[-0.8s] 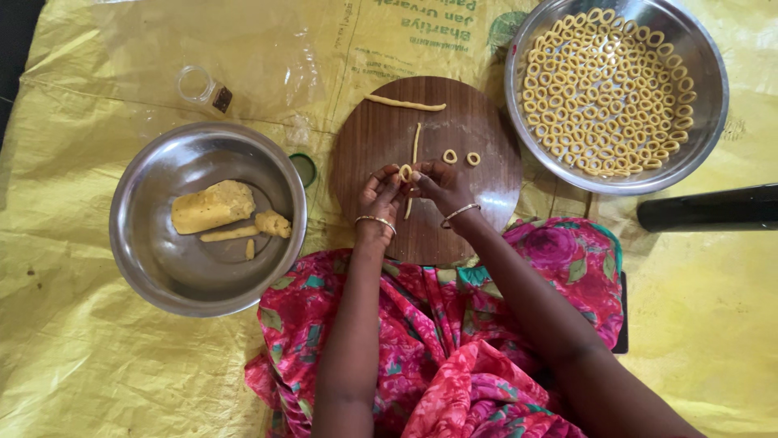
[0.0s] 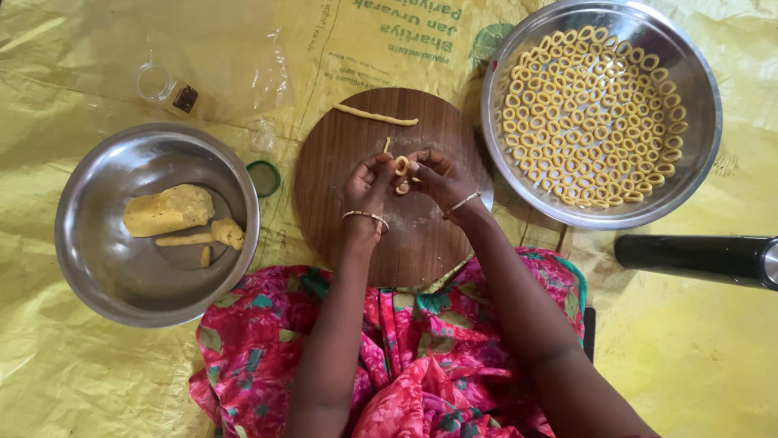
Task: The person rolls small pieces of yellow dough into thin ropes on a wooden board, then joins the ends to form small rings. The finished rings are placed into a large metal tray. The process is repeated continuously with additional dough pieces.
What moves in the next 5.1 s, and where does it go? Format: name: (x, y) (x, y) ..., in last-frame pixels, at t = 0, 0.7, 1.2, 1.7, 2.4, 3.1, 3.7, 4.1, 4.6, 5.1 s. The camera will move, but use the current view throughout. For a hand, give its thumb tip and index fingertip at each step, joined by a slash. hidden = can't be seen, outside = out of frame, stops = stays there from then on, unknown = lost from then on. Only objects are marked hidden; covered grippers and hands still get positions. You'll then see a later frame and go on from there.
small yellow dough ring: (401, 165) (439, 148) (434, 149) (443, 152) (443, 152) hidden hidden hidden hidden hidden
thin yellow dough rope: (387, 147) (387, 147) (385, 159) (387, 170) (383, 140) (403, 132) (423, 128) (418, 127) (413, 128) (419, 136)
left hand: (389, 165)/(388, 159) (393, 186)/(378, 185) (377, 183)/(370, 174) (380, 178)/(377, 180) (376, 128)/(377, 134) (393, 121)/(392, 118) (416, 118)/(419, 107) (413, 117)/(415, 116) (407, 117)/(412, 117) (421, 136)/(420, 131)
right hand: (416, 162)/(408, 161) (446, 148)/(445, 144) (445, 147)/(446, 140) (434, 155)/(430, 148) (410, 157)/(396, 155) (433, 134)/(430, 124) (443, 127)/(444, 117) (437, 128)/(435, 121) (432, 127)/(431, 121) (430, 130)/(420, 119)

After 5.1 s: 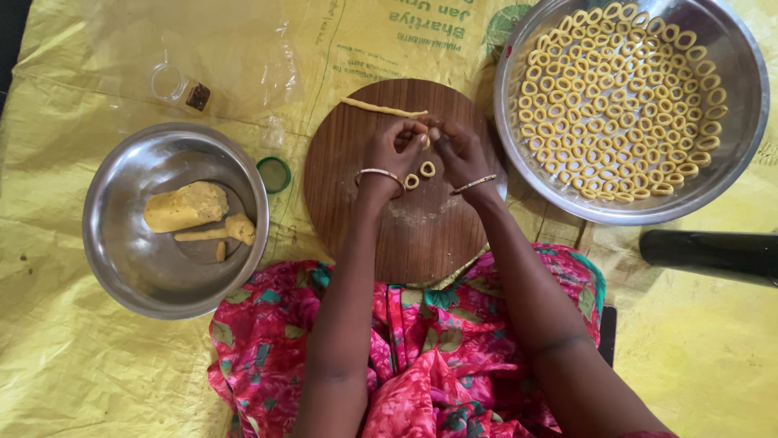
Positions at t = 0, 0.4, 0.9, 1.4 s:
thin yellow dough rope: (425, 137) (417, 138) (407, 139) (414, 141)
left hand: (424, 138)/(424, 133) (416, 144)/(411, 136) (403, 134)/(404, 127) (410, 133)/(412, 128)
right hand: (430, 133)/(421, 121) (421, 147)/(420, 138) (434, 133)/(428, 127) (433, 135)/(423, 131)

